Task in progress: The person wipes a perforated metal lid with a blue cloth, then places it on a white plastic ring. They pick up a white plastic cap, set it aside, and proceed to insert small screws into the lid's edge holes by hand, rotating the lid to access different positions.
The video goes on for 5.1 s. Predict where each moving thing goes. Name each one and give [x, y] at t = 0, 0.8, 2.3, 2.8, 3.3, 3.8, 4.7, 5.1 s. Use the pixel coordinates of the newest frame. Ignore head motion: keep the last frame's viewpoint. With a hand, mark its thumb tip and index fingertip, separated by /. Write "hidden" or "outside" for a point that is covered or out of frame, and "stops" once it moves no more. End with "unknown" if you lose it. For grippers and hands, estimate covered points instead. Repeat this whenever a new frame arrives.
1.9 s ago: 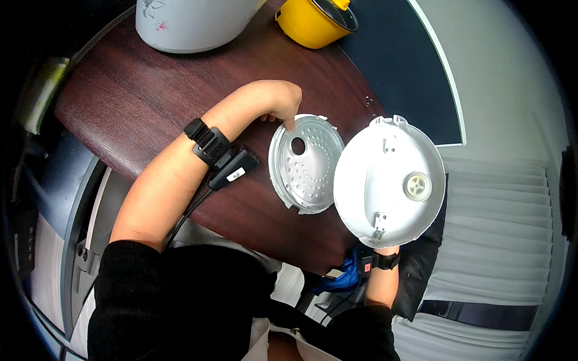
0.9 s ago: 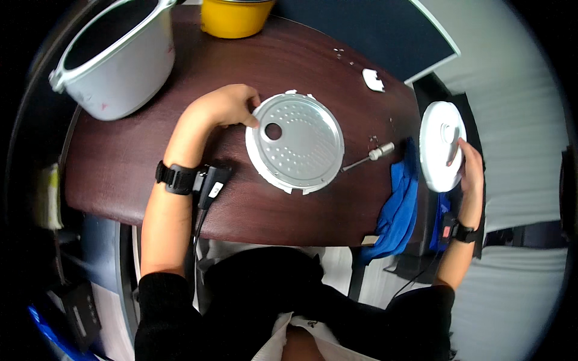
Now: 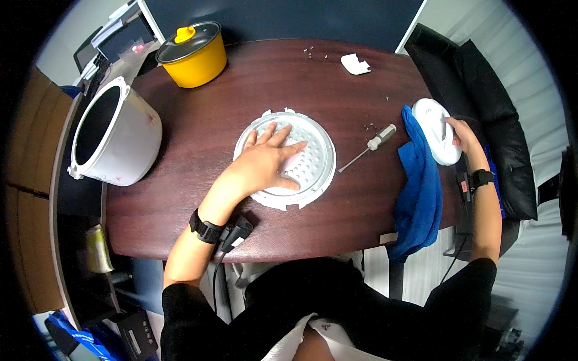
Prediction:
white plastic cooker lid: [437, 132] [427, 116] [421, 113] stops
small screw: [387, 98] [387, 98] [358, 91] [282, 120] [283, 122] [283, 122] hidden hidden
left hand: [293, 190]/[304, 144] [269, 188]/[284, 151] [250, 144]/[258, 133] [265, 168]/[276, 150] [268, 172]/[277, 151] stops
right hand: [444, 118]/[441, 125] [430, 106]/[430, 110] [353, 85]/[360, 94] [280, 117]/[289, 124] [281, 120]/[289, 123] [283, 119]/[290, 120] stops

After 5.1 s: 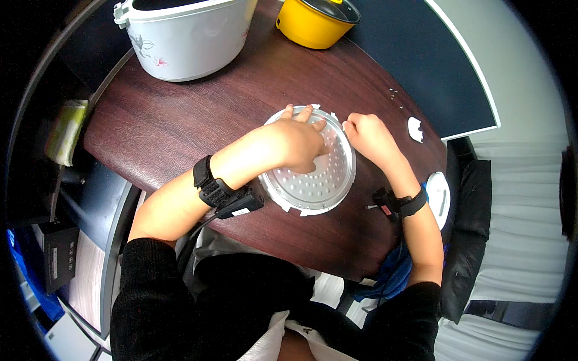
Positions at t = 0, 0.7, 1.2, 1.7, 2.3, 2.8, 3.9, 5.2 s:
gray-handled screwdriver: [373, 207] [373, 207] [373, 207] [373, 207] [373, 207] [373, 207] [373, 207] [396, 201]
right hand: [346, 123]/[352, 129] [345, 127]/[353, 128] [352, 123]/[357, 129] [341, 129]/[348, 130] [333, 127]/[333, 123] [373, 133]/[372, 133] [421, 154]/[420, 159] [404, 215]/[406, 206]

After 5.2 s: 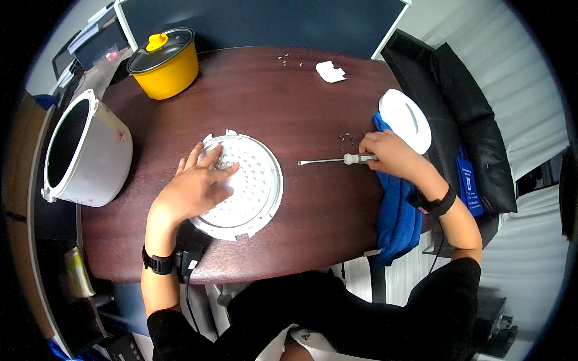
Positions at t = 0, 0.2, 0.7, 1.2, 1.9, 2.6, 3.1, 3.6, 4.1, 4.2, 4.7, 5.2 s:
gray-handled screwdriver: [343, 160] [349, 175] [326, 198] [320, 195] stops
blue cloth: [398, 199] [398, 199] [398, 199] [398, 199] [402, 178] [387, 145] stops
small screw: hidden hidden hidden hidden hidden hidden [262, 134] [248, 137] [250, 136] [250, 136] [260, 145] hidden
right hand: [372, 163]/[367, 153] [368, 169]/[365, 158] [349, 193]/[343, 182] [396, 214]/[419, 191] [417, 189]/[423, 173] [355, 143]/[366, 146] [263, 132]/[271, 135] [246, 135]/[255, 137] [249, 135]/[257, 137] [250, 135]/[258, 137] [258, 140]/[266, 141] [307, 142]/[314, 142]

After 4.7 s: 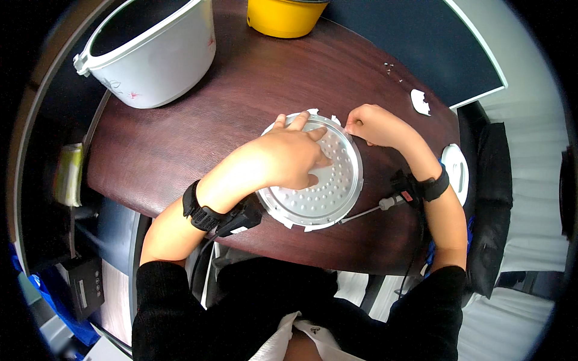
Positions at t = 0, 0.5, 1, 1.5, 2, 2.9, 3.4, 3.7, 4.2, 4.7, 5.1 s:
small screw: [345, 132] hidden hidden hidden hidden hidden [356, 143] [347, 139] stops
left hand: [307, 180]/[327, 163] [306, 175]/[322, 159] [312, 176]/[324, 164] [284, 158]/[301, 148] [288, 161]/[302, 154] [314, 164]/[331, 135] [307, 194]/[328, 140] [305, 204]/[333, 149] stops
right hand: [346, 127]/[351, 131] [401, 157]/[403, 160] [437, 151]/[437, 162] [454, 148]/[451, 157] [436, 146]/[438, 155] [355, 162]/[360, 160] [359, 141]/[361, 144] [348, 139]/[351, 145] [348, 137]/[354, 141] stops

